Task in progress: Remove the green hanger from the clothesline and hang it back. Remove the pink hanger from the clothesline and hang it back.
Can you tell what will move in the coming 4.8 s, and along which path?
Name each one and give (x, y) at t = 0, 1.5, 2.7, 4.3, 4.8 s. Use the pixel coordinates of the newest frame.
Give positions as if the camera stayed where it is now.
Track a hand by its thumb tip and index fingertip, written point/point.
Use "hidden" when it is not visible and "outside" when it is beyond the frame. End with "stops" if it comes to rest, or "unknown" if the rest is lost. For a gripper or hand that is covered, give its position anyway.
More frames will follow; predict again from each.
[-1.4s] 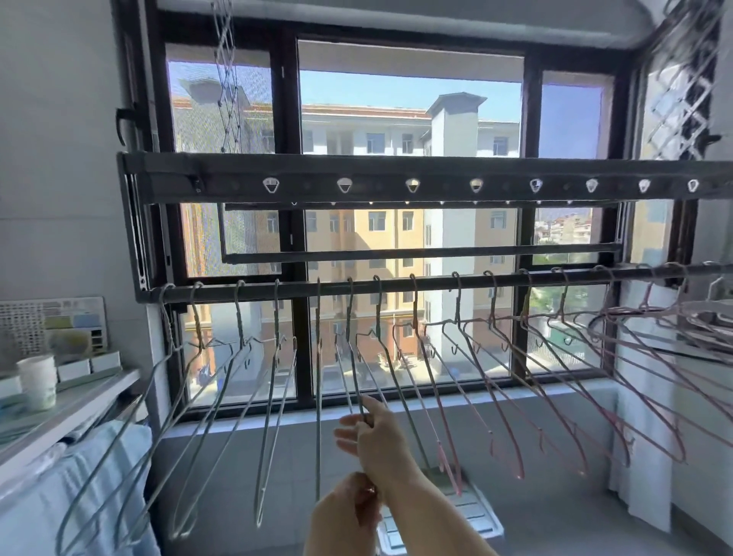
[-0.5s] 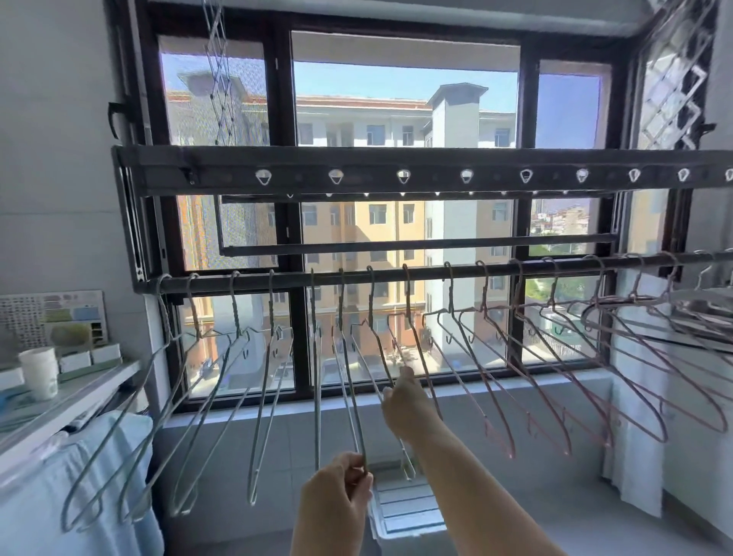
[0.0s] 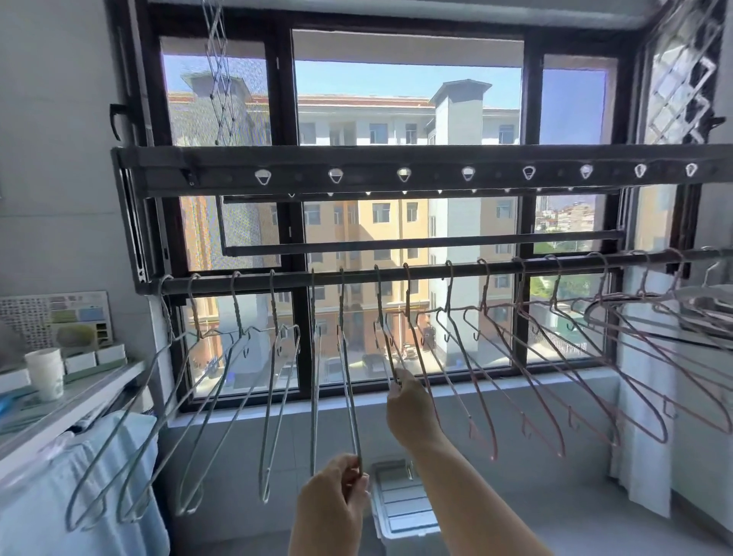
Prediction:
pink wire hanger: (426, 369) (442, 359) (430, 357) (446, 374) (442, 373)
left hand: (368, 472)/(368, 454) (406, 420)/(388, 389) (399, 432)/(385, 402) (469, 441)/(454, 405) unknown
right hand: (394, 384)/(394, 370) (448, 374)/(439, 364) (439, 371)/(435, 354) (453, 375)/(450, 354) unknown

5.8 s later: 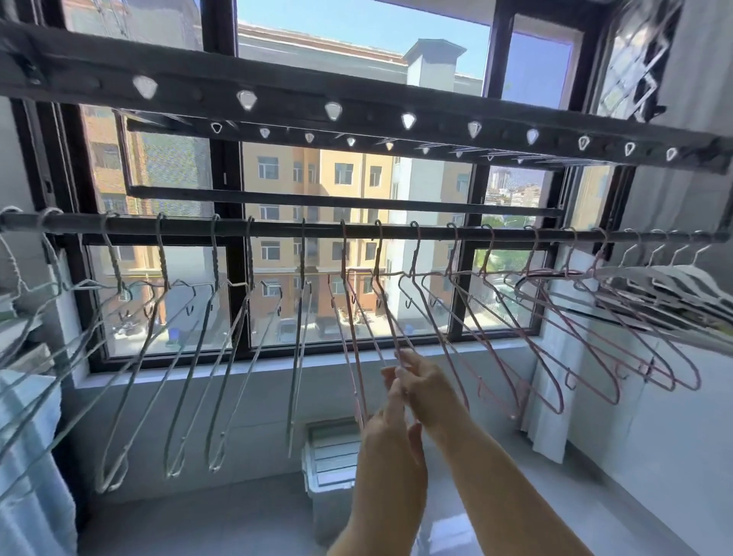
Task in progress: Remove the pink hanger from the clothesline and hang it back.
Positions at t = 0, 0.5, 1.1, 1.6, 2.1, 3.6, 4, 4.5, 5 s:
left hand: (416, 419)/(397, 368) (403, 418)/(403, 382) (397, 420)/(402, 377) (429, 423)/(420, 375) (470, 421)/(455, 390) (523, 413)/(508, 379) (520, 404)/(507, 377) (529, 406)/(520, 376) (525, 410)/(509, 380)
right hand: (394, 370)/(387, 355) (386, 369)/(377, 352) (382, 370)/(372, 352) (430, 352)/(433, 333) (449, 356)/(447, 338) (484, 354)/(478, 328) (491, 367)/(492, 353) (499, 363)/(490, 346) (496, 360)/(488, 344)

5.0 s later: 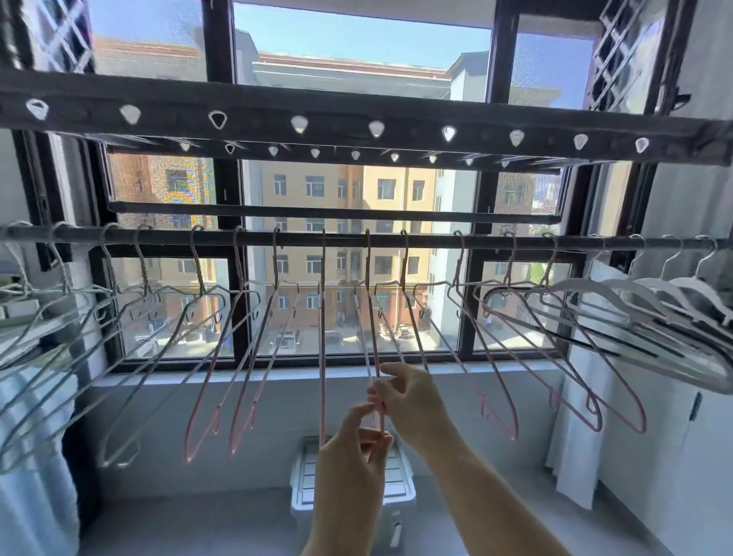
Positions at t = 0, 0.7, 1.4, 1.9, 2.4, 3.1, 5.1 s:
pink wire hanger: (413, 342) (423, 349) (454, 347) stops
pink wire hanger: (481, 351) (481, 351) (481, 351) (481, 351) (483, 345) (493, 346) (496, 351)
left hand: (395, 441)/(382, 404) (453, 437)/(438, 396) (476, 434)/(472, 404) (418, 412)/(402, 375) (382, 399)/(368, 347) (376, 407)/(365, 347) unknown
right hand: (373, 380)/(379, 362) (424, 387)/(422, 380) (451, 386)/(446, 377) (488, 351)/(484, 327) (485, 349)/(493, 323) (509, 352)/(497, 331) (459, 368)/(447, 369)

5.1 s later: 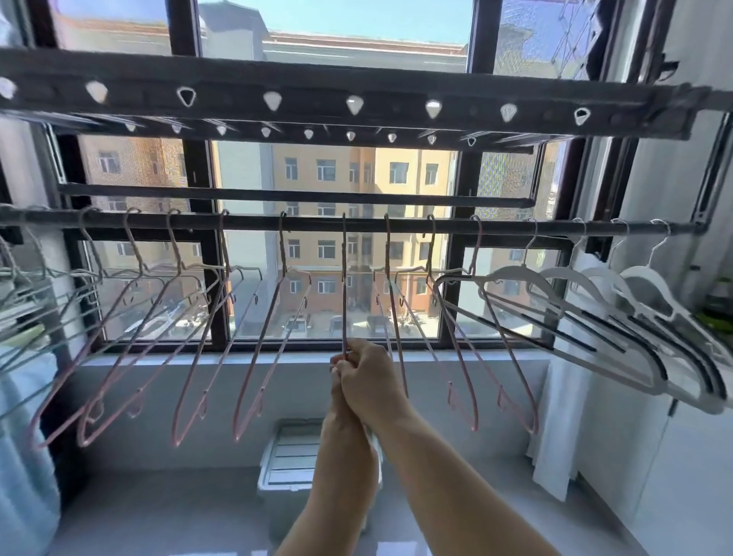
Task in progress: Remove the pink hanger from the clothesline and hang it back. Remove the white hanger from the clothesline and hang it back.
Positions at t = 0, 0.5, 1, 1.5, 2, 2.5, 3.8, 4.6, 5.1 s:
pink wire hanger: (449, 338) (449, 338) (449, 338) (442, 338) (436, 335) (435, 344) (443, 344) stops
pink wire hanger: (499, 339) (499, 339) (499, 339) (499, 339) (499, 339) (479, 327) (511, 333) (509, 333) (478, 332)
white hanger with black grips: (547, 321) (547, 321) (547, 321) (547, 321) (547, 321) (547, 321) (547, 321) (526, 318) (515, 318)

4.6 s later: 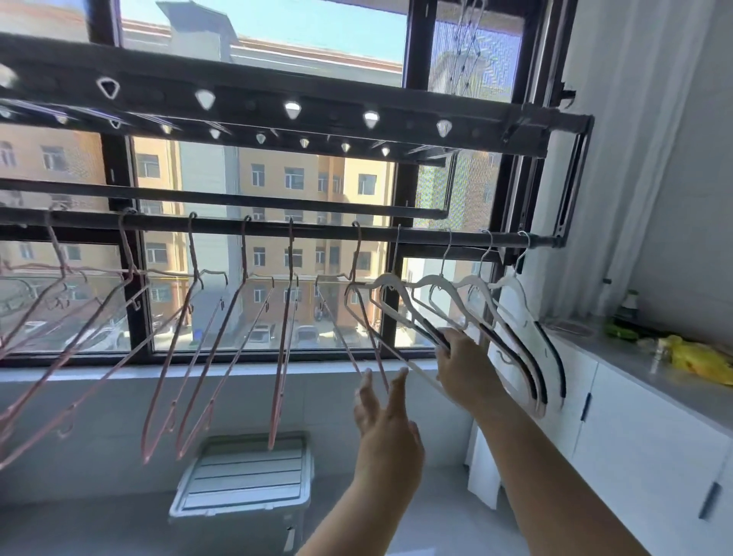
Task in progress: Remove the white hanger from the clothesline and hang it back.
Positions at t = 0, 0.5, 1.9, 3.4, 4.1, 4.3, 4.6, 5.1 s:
pink wire hanger: (364, 342) (341, 341) (348, 353) stops
white hanger with black grips: (470, 335) (470, 335) (470, 335) (454, 331) (487, 329) stops
white hanger with black grips: (502, 337) (502, 337) (495, 331) (497, 319) (505, 331) stops
left hand: (403, 420)/(403, 354) (354, 431)/(349, 365) (480, 386)/(455, 355) (471, 363)/(440, 339) (527, 369)/(516, 349) (530, 380)/(525, 354) (528, 377)/(526, 352) (527, 375)/(521, 348)
right hand: (442, 342)/(435, 335) (428, 343)/(422, 333) (510, 347)/(515, 326) (459, 327)/(450, 317) (503, 326)/(509, 305) (506, 323)/(497, 310) stops

